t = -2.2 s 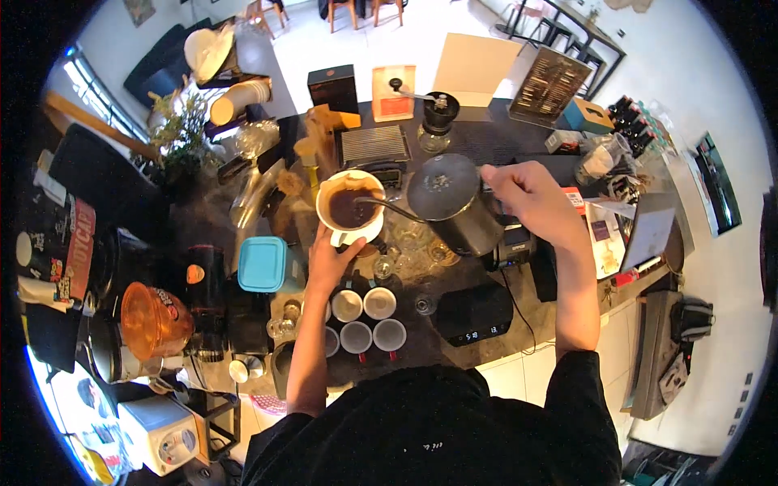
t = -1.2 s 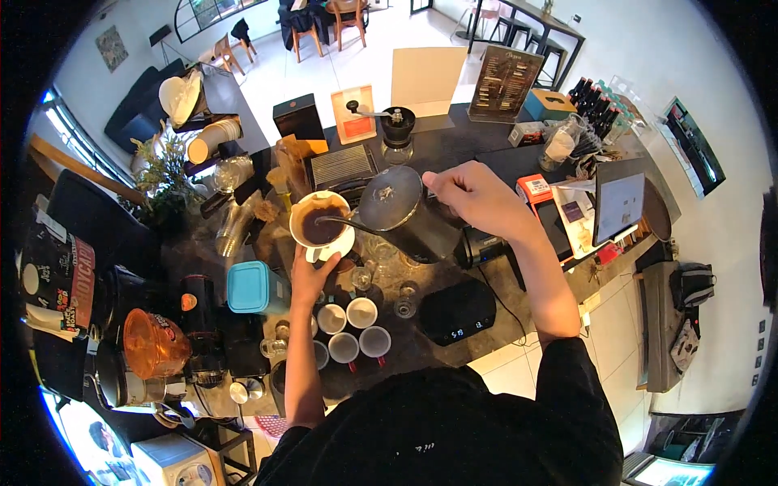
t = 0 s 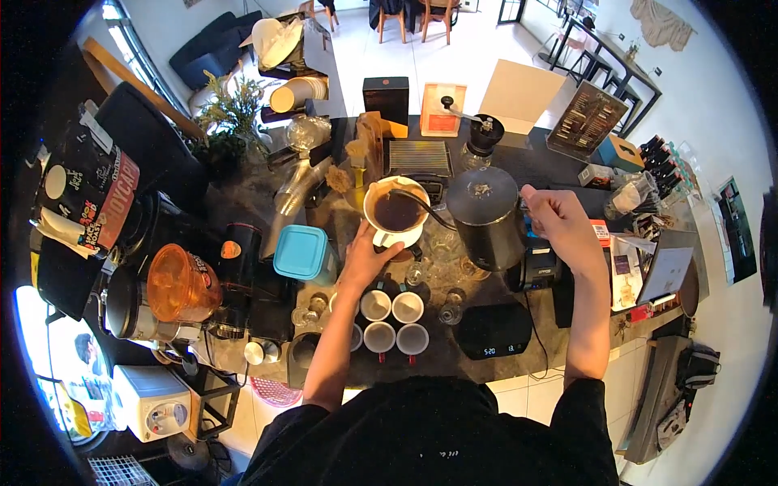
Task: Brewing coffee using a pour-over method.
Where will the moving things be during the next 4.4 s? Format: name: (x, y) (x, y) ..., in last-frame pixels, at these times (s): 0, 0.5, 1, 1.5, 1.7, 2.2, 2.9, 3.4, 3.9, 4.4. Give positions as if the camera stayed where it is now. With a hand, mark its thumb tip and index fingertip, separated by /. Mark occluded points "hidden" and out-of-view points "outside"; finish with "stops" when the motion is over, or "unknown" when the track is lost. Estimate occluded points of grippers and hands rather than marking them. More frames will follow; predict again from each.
black gooseneck kettle: (486, 217) (487, 215) (490, 215) (489, 215) (493, 216) (496, 214) (500, 218) (500, 229) (532, 200) (503, 202)
right hand: (524, 188)/(540, 226) (519, 192)/(533, 218) (521, 191)/(534, 218) (519, 190)/(530, 213) (523, 188)/(530, 210) (523, 183)/(542, 214) (531, 192)/(545, 224) (544, 210)/(545, 237) (579, 197)/(580, 222) (534, 201)/(533, 228)

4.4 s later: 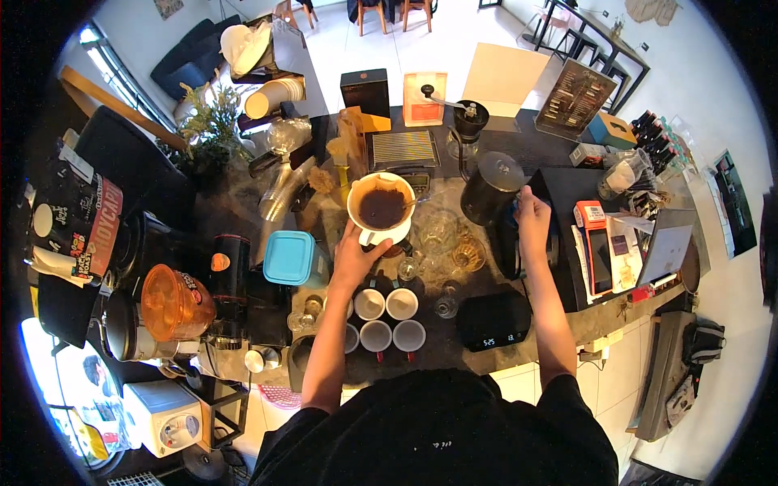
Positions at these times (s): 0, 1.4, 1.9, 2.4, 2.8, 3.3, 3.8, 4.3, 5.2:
black gooseneck kettle: (492, 188) (471, 202) stops
small metal spoon: hidden (408, 204) (402, 198) (381, 199) (386, 200) (388, 216) (387, 212) (383, 202) hidden
right hand: (524, 186)/(525, 214) (488, 200)/(500, 195) (405, 201)/(405, 193) (394, 193)/(392, 187) (395, 200)/(391, 193) (394, 210)/(393, 206) (390, 211)/(388, 205) (392, 198)/(390, 196) (403, 215)/(398, 212)

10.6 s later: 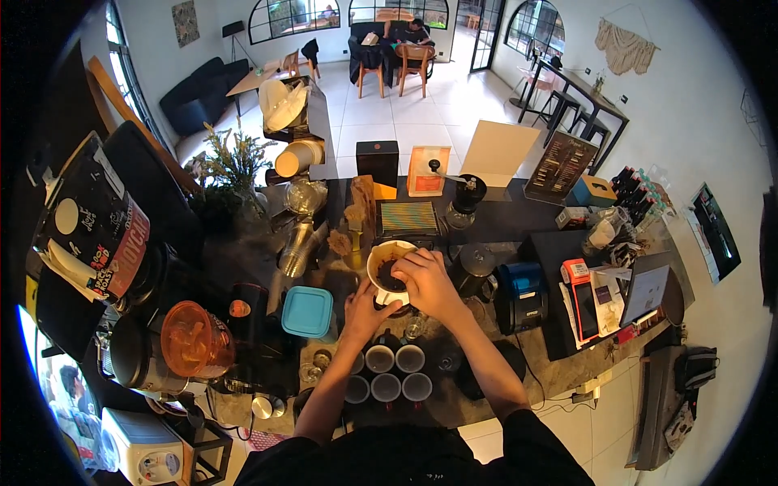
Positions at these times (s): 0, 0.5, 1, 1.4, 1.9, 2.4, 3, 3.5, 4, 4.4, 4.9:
right hand: (399, 274)/(398, 271) (399, 269)/(399, 263) (403, 273)/(404, 268) (398, 269)/(401, 263) (400, 269)/(404, 264) (400, 274)/(403, 268) (399, 271)/(400, 265) (399, 274)/(399, 268) (398, 270)/(400, 263) (399, 275)/(400, 269) (403, 262)/(403, 257)

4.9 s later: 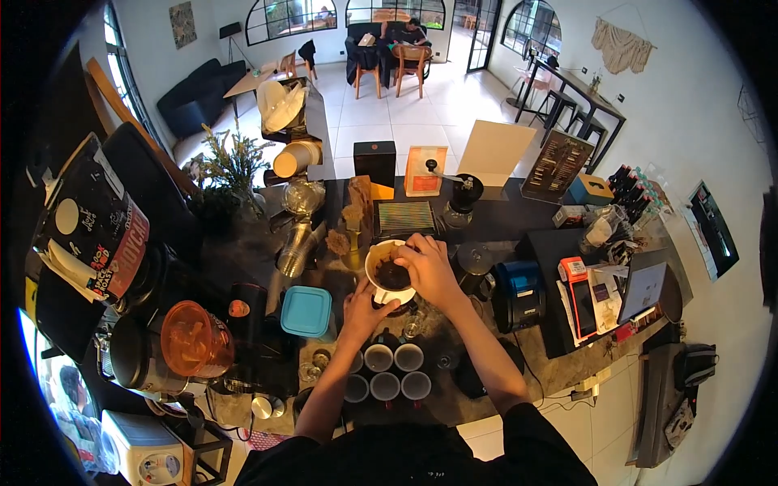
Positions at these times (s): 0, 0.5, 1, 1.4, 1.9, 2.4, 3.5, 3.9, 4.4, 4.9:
small metal spoon: hidden hidden (392, 264) (392, 264) (399, 259) (411, 253) (399, 254) (398, 255) (388, 254) (390, 259)
right hand: (400, 261)/(401, 256) (401, 270)/(401, 266) (401, 264)/(403, 260) (403, 262)/(405, 257) (408, 254)/(409, 250) (419, 242)/(421, 240) (405, 247)/(405, 243) (408, 251)/(406, 245) (400, 250)/(397, 245) (396, 247)/(397, 245)

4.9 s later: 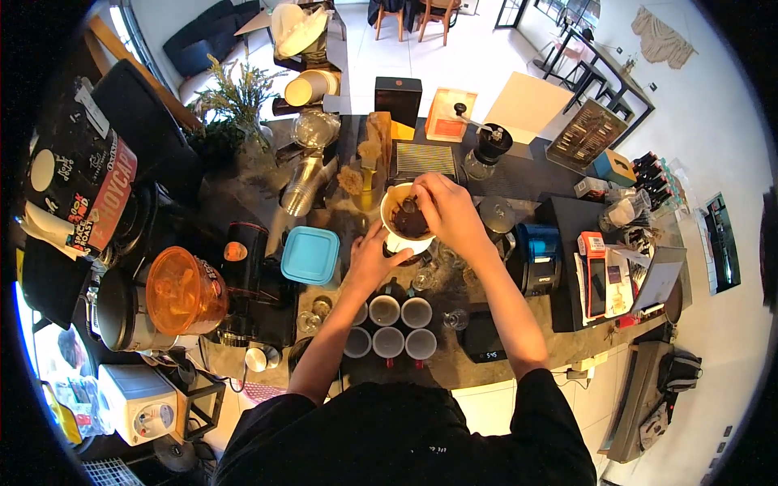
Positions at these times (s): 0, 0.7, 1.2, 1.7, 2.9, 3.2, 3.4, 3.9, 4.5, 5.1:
white coffee dripper with paper filter: (411, 216) (407, 216) (408, 216) (406, 216) (405, 215) (405, 213) (403, 214) (400, 210) stops
small metal spoon: (410, 204) (406, 202) (401, 210) (401, 214) (414, 208) (422, 220) hidden hidden hidden hidden
right hand: (418, 191)/(419, 189) (416, 179)/(421, 180) (412, 189)/(416, 188) (412, 197)/(416, 197) (424, 213)/(425, 208) (426, 235)/(432, 223) (451, 255)/(461, 247) (452, 350)/(456, 356) (437, 353)/(442, 363) (435, 350)/(439, 357)

